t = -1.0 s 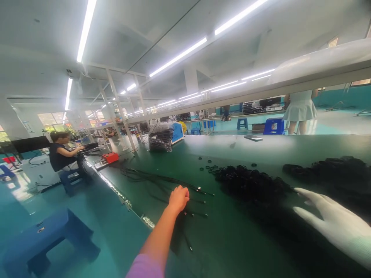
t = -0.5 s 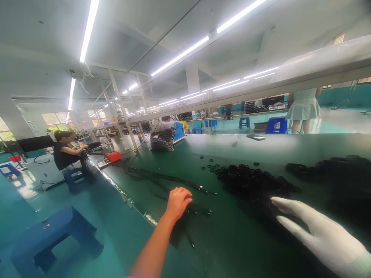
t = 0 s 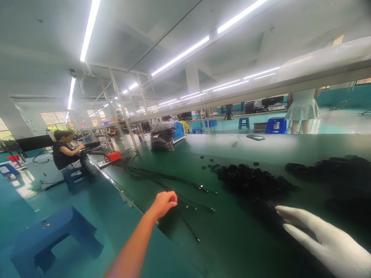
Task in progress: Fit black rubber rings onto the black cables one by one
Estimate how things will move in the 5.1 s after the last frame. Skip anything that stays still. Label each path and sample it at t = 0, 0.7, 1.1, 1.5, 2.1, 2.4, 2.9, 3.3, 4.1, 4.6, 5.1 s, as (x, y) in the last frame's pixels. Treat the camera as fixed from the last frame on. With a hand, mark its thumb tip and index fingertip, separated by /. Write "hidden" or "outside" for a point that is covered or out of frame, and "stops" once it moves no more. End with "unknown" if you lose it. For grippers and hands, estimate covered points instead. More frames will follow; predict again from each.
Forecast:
black USB cable: (173, 205) (268, 263) (274, 237) (295, 269) (296, 254) (284, 274) (289, 243) (281, 276) outside (287, 246) outside
left hand: (178, 199)/(177, 197) (255, 240)/(254, 251) (246, 223)/(250, 231) (274, 267)/(263, 266) (249, 256)/(254, 264) (276, 270)/(261, 265) (247, 259)/(248, 268) (261, 255)/(258, 257) (258, 262)/(252, 259) unknown
right hand: (279, 217)/(274, 208) (266, 273)/outside (303, 272)/(271, 277) (293, 239)/(260, 227) (298, 233)/(265, 216) outside/(252, 269) (293, 226)/(271, 213) outside outside (281, 225)/(261, 213) outside

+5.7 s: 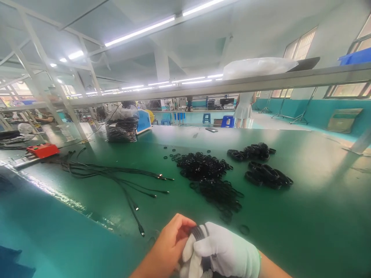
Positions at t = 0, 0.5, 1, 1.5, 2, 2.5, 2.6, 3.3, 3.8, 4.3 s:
black USB cable: (201, 241) (201, 244) (206, 244) (192, 242) (191, 241) (199, 228) (198, 229) (195, 236) (197, 233) (202, 224)
left hand: (192, 235)/(195, 230) (194, 235)/(195, 243) (200, 232)/(215, 235) (188, 227)/(198, 239) (182, 227)/(194, 238) (187, 221)/(195, 215) (187, 223)/(193, 216) (181, 223)/(193, 222) (186, 221)/(198, 221) (189, 189)/(189, 190)
right hand: (197, 248)/(185, 257) (202, 268)/(190, 274) outside (216, 202)/(199, 221) (203, 247)/(185, 211) (195, 245)/(182, 235) (194, 242)/(182, 238) (190, 248)/(179, 243) (191, 243)/(182, 243) (196, 230)/(187, 223)

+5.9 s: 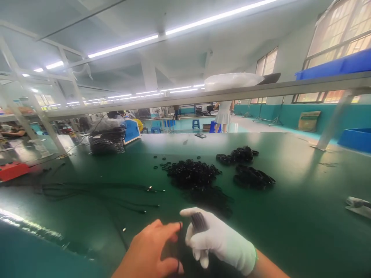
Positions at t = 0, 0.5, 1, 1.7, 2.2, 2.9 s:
black USB cable: (199, 227) (190, 242) (189, 237) (192, 240) (190, 243) (183, 244)
black rubber ring: (179, 247) (192, 261) (198, 253) hidden hidden hidden
left hand: (173, 268)/(184, 241) (189, 277)/(187, 253) (183, 255)/(189, 268) (181, 235)/(193, 223) (176, 230)/(190, 224) (171, 231)/(181, 224)
right hand: (193, 251)/(182, 218) (188, 270)/(183, 216) (195, 260)/(182, 235) (198, 272)/(180, 247) (197, 236)/(174, 235) (190, 232)/(175, 233)

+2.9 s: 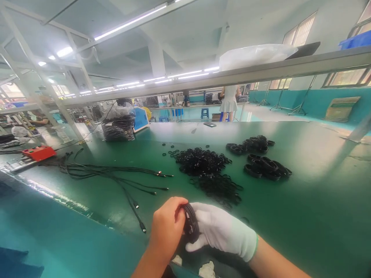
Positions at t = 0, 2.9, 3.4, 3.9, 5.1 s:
black USB cable: (191, 222) (271, 179) stops
black USB cable: (136, 186) (205, 221) (248, 176) (218, 220) (215, 217)
left hand: (179, 210)/(189, 205) (195, 214)/(195, 223) unknown
right hand: (198, 213)/(183, 212) (199, 237)/(183, 255) (227, 190)/(210, 201) (209, 200)/(192, 203) (208, 228)/(181, 251)

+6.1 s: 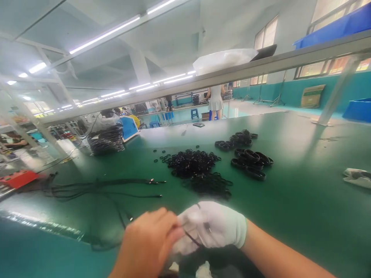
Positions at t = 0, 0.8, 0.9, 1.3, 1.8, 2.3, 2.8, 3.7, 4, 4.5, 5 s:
black USB cable: (192, 236) (200, 222) (195, 237) (203, 219) (194, 238) (200, 215) (196, 232) (199, 216) (192, 246) (192, 255) (191, 245)
right hand: (190, 219)/(172, 229) (193, 208)/(178, 203) (190, 232)/(172, 239) (198, 210)/(180, 203) (190, 247)/(177, 254) (196, 203)/(184, 196) (184, 228)/(176, 221) (193, 200)/(185, 195) (185, 241)/(174, 248) (187, 256)/(173, 270) (185, 249)/(175, 266)

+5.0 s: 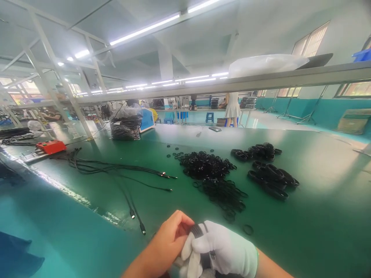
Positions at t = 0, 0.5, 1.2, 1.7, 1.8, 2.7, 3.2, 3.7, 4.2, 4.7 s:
black USB cable: (201, 242) (202, 243) (195, 245) (200, 233) (200, 233) (199, 235) (206, 215) (210, 211) (209, 220) (205, 221)
black rubber ring: hidden hidden hidden hidden hidden hidden (191, 187) (196, 217) (200, 239) (206, 243)
left hand: (189, 234)/(194, 230) (190, 234)/(200, 229) (189, 228)/(199, 240) (190, 220)/(192, 213) (190, 220)/(191, 215) (186, 221)/(196, 216) (196, 186)/(194, 187) (194, 220)/(192, 222) (195, 255)/(197, 250) (202, 257)/(204, 223)
right hand: (196, 244)/(183, 257) (205, 274)/outside (214, 208)/(196, 209) (197, 233)/(186, 237) (196, 234)/(187, 239) (192, 243)/(185, 247) (199, 213)/(194, 208) (207, 211)/(201, 210) (198, 230)/(196, 220) unknown

